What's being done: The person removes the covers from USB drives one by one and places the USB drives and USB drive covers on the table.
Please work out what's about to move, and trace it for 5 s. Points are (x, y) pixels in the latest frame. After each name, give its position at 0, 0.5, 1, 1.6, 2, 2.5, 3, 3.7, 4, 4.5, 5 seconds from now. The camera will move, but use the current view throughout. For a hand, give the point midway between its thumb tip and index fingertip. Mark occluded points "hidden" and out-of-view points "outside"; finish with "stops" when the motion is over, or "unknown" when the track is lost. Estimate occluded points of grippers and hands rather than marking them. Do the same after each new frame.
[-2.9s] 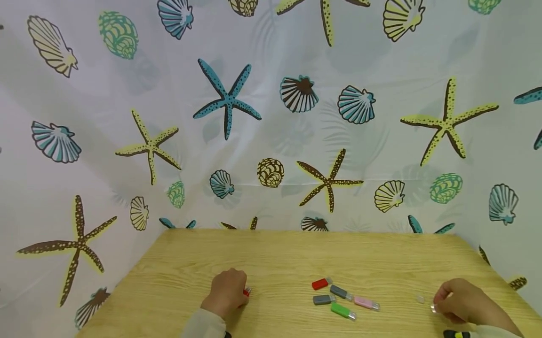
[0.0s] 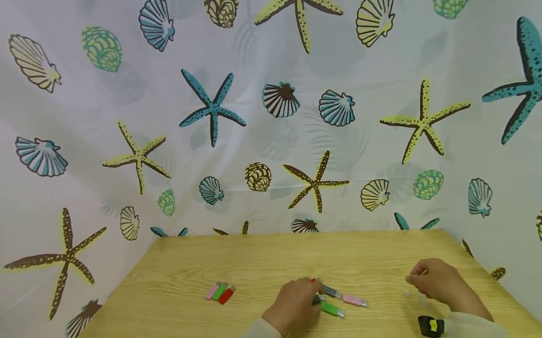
green USB drive: (332, 309) (332, 309) (333, 310) (311, 302) (300, 301) (294, 311) (292, 314) (294, 314) stops
clear plastic USB cover: (341, 314) (341, 314) (341, 312) (321, 302) (311, 300) (304, 311) (301, 314) hidden hidden hidden (306, 310)
left hand: (321, 294) (333, 301) (333, 305) (313, 297) (301, 296) (295, 306) (295, 309) (296, 313) (298, 311) stops
right hand: (403, 274) (394, 272) (385, 273) (345, 282) (319, 288) (299, 310) (292, 313) (296, 316) (300, 316) (303, 316) (305, 315)

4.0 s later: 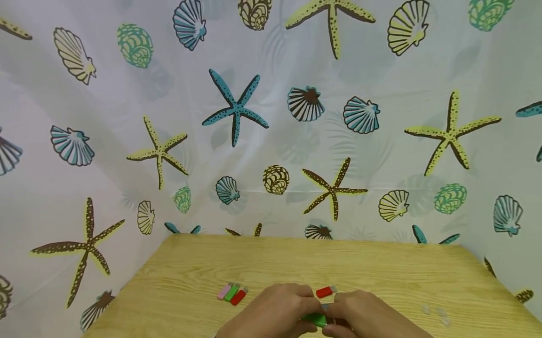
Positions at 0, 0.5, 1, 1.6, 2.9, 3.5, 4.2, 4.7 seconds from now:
green USB drive: (316, 319) (317, 322) (316, 318) (315, 316) (315, 313) (313, 321) (297, 301) (275, 291)
clear plastic USB cover: hidden hidden (328, 319) (330, 316) (327, 315) (328, 322) (335, 307) (342, 301)
left hand: (319, 318) (321, 318) (321, 318) (321, 316) (320, 313) (320, 318) (304, 301) (283, 290)
right hand: (322, 324) (325, 325) (327, 324) (325, 317) (322, 314) (323, 321) (329, 308) (336, 300)

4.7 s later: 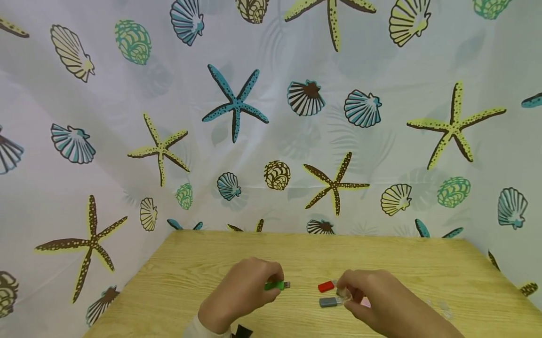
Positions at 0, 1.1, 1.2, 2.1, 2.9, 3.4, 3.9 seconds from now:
green USB drive: (276, 285) (257, 282) (256, 284) (256, 293) (254, 293) stops
clear plastic USB cover: (343, 295) (384, 274) (388, 273) (421, 276) hidden hidden hidden
left hand: (284, 284) (261, 281) (260, 282) (257, 291) (257, 288) stops
right hand: (337, 293) (376, 272) (380, 272) (412, 273) (425, 304) unknown

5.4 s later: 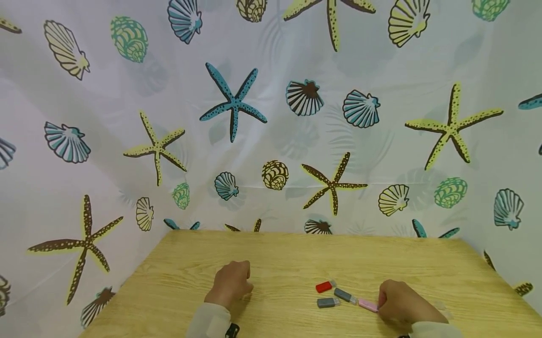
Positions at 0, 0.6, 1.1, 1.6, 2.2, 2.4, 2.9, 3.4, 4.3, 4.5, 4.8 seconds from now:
pink USB drive: (368, 305) (367, 298) (354, 286) (330, 300) (320, 308) (320, 307) (321, 308) (321, 310) stops
clear plastic USB cover: hidden hidden hidden (343, 302) (334, 310) (334, 308) (333, 309) hidden hidden hidden hidden
left hand: (253, 277) (260, 276) (290, 281) (317, 292) (325, 305) stops
right hand: (376, 302) (374, 297) (363, 289) (341, 301) (335, 308) (330, 310) (326, 315) stops

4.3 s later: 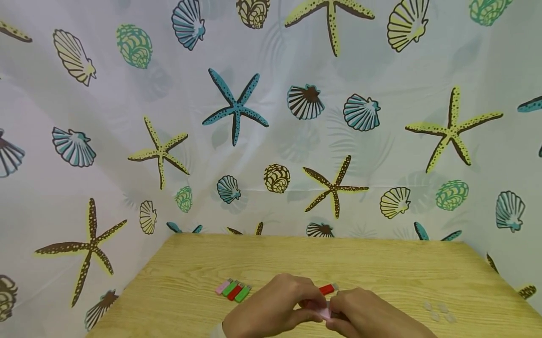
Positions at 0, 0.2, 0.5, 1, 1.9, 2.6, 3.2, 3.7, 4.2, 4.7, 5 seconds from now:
pink USB drive: (323, 313) (324, 314) (324, 317) (323, 314) (322, 313) (320, 309) (318, 309) (318, 309) (315, 307) (303, 295) (294, 289)
clear plastic USB cover: hidden hidden hidden hidden hidden (333, 309) (333, 309) (333, 308) (339, 305) (348, 296) (352, 292)
left hand: (325, 307) (327, 308) (328, 309) (327, 307) (324, 307) (324, 306) (324, 305) (324, 305) (321, 303) (309, 291) (298, 287)
right hand: (329, 321) (331, 319) (328, 321) (330, 318) (330, 318) (325, 311) (326, 308) (328, 307) (333, 305) (341, 295) (345, 292)

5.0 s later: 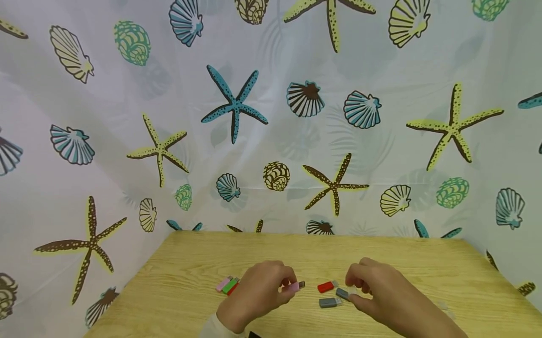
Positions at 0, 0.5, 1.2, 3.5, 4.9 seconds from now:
pink USB drive: (293, 287) (281, 284) (267, 285) (260, 292) (256, 291)
clear plastic USB cover: (351, 290) (359, 287) (368, 276) hidden hidden
left hand: (297, 285) (285, 279) (270, 280) (262, 287) (257, 283)
right hand: (344, 290) (351, 286) (361, 275) unknown

